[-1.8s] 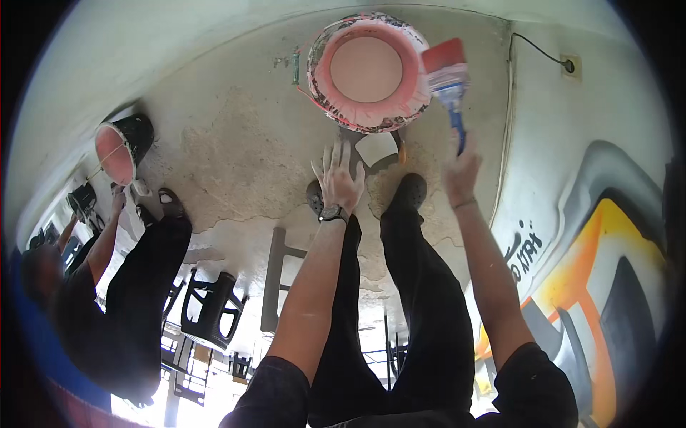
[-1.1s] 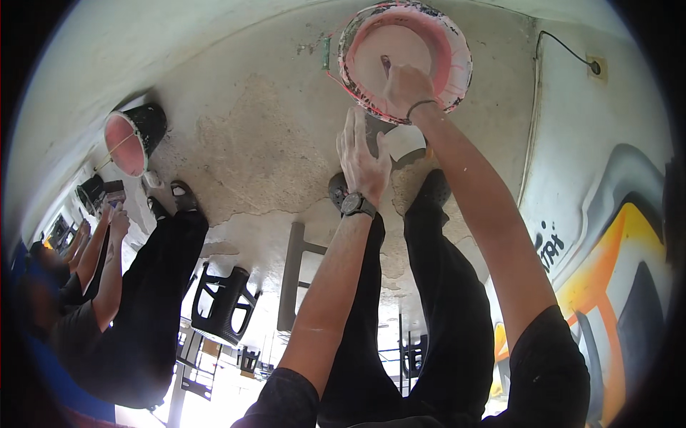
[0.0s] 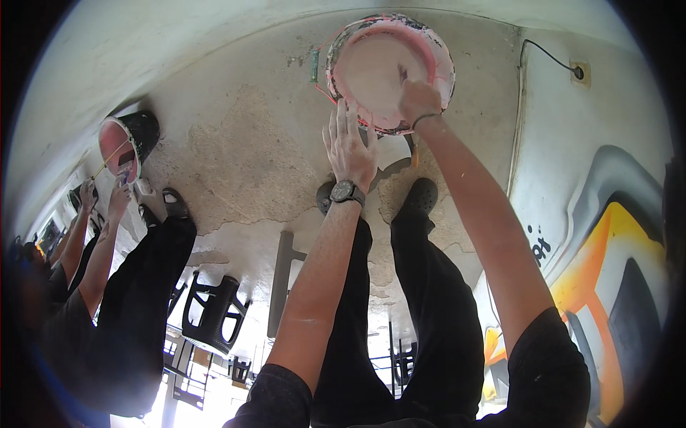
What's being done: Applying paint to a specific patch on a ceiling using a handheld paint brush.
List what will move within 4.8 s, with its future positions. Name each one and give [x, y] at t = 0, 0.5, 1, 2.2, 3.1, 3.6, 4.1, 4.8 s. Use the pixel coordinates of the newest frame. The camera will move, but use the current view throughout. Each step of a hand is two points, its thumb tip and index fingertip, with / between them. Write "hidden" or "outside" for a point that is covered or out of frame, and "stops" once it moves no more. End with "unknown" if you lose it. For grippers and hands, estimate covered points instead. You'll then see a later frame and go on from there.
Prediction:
blue-handled paint brush: [404, 76] [407, 66] [385, 80] [390, 78] [374, 77] [403, 71] [365, 84] [408, 80]
left hand: [372, 126]/[354, 102] [372, 112]/[357, 87] [350, 103]/[331, 91] [347, 101]/[335, 97] [339, 101]/[323, 104] [337, 102]/[318, 104] [339, 101]/[321, 100] [341, 102]/[322, 100]
right hand: [405, 91]/[406, 89] [405, 81]/[411, 83] [394, 86]/[398, 85] [394, 95]/[396, 94] [386, 92]/[387, 91] [412, 84]/[412, 83] [376, 94]/[379, 95] [414, 93]/[417, 93]

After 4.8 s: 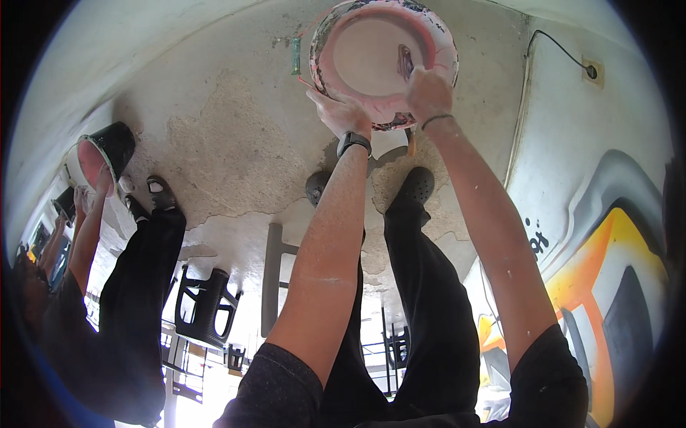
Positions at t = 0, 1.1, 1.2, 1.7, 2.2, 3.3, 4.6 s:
blue-handled paint brush: [407, 64] [374, 80] [367, 78] [400, 57] [351, 58] [352, 62] [371, 46]
right hand: [414, 79]/[416, 78] [388, 89]/[390, 88] [382, 82]/[386, 80] [406, 76]/[407, 75] [360, 58]/[363, 56] [365, 74]/[366, 73] [382, 50]/[388, 47]

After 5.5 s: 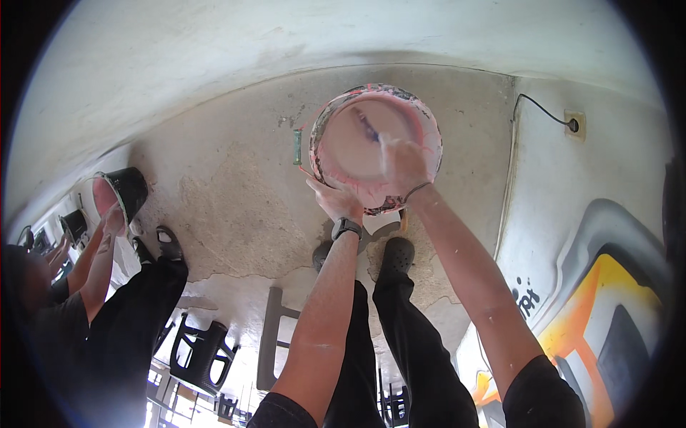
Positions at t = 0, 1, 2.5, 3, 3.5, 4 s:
blue-handled paint brush: [369, 129] [379, 124] [351, 143] [394, 145] [360, 135] [389, 127]
right hand: [386, 150]/[387, 150] [391, 133]/[392, 133] [362, 151]/[365, 149] [401, 163]/[402, 161] [368, 154]/[368, 153] [397, 150]/[396, 150]

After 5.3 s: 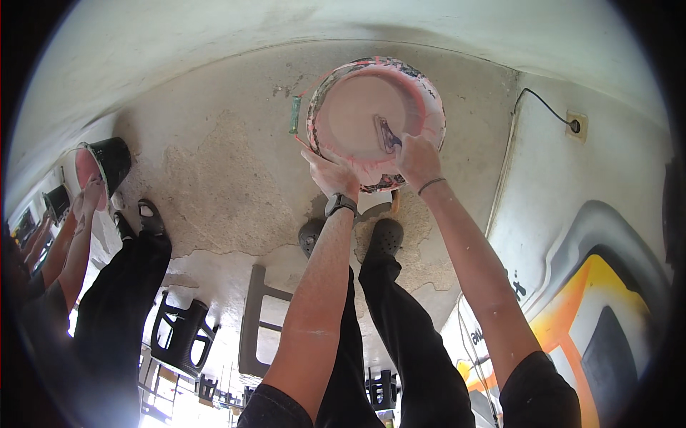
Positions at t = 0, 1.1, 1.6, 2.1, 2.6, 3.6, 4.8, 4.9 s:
blue-handled paint brush: [388, 137] [371, 147] [356, 99] [359, 135] [350, 137] [371, 97] [362, 127] [362, 119]
right hand: [402, 145]/[404, 144] [389, 148]/[390, 147] [379, 100]/[379, 101] [362, 159]/[369, 149] [365, 137]/[365, 138] [388, 116]/[387, 110] [380, 128]/[381, 127] [379, 115]/[378, 115]

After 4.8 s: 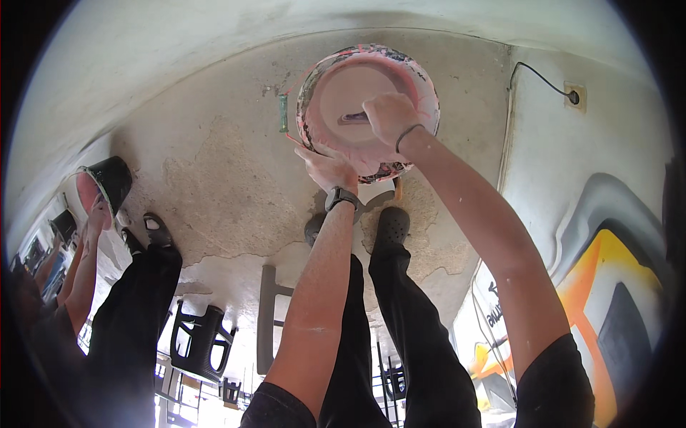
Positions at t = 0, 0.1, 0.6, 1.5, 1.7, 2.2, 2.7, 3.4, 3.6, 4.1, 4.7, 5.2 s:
blue-handled paint brush: [356, 118] [354, 109] [356, 81] [367, 134] [364, 132] [361, 120] [359, 92] [355, 108] [353, 125] [368, 140] [373, 109] [367, 85]
right hand: [373, 117]/[375, 116] [371, 104]/[371, 104] [385, 94]/[383, 91] [386, 149]/[386, 144] [384, 145]/[384, 141] [379, 117]/[379, 118] [384, 93]/[381, 90] [371, 128]/[368, 115] [368, 144]/[368, 135] [386, 148]/[391, 143] [395, 102]/[394, 104] [390, 97]/[386, 90]

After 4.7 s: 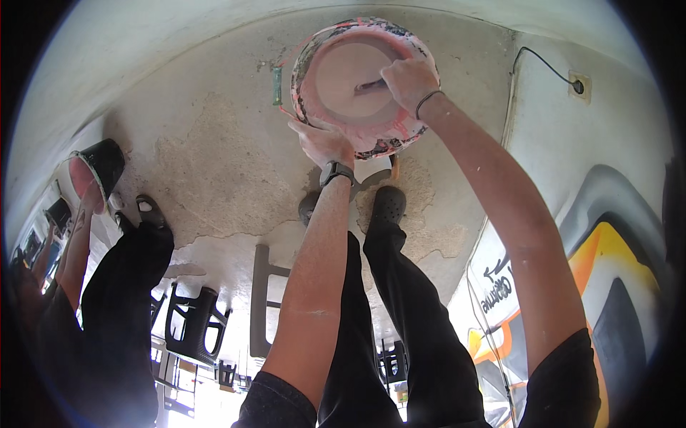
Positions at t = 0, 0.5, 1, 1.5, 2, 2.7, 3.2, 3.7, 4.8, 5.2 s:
blue-handled paint brush: [372, 86] [367, 61] [370, 92] [357, 112] [354, 92] [352, 65] [344, 102] [350, 109] [349, 67] [351, 100]
right hand: [395, 79]/[395, 81] [390, 74]/[386, 67] [390, 107]/[389, 103] [375, 115]/[377, 108] [375, 86]/[374, 86] [377, 90]/[366, 73] [356, 124]/[358, 119] [363, 111]/[364, 108] [369, 90]/[361, 73] [355, 124]/[358, 110]

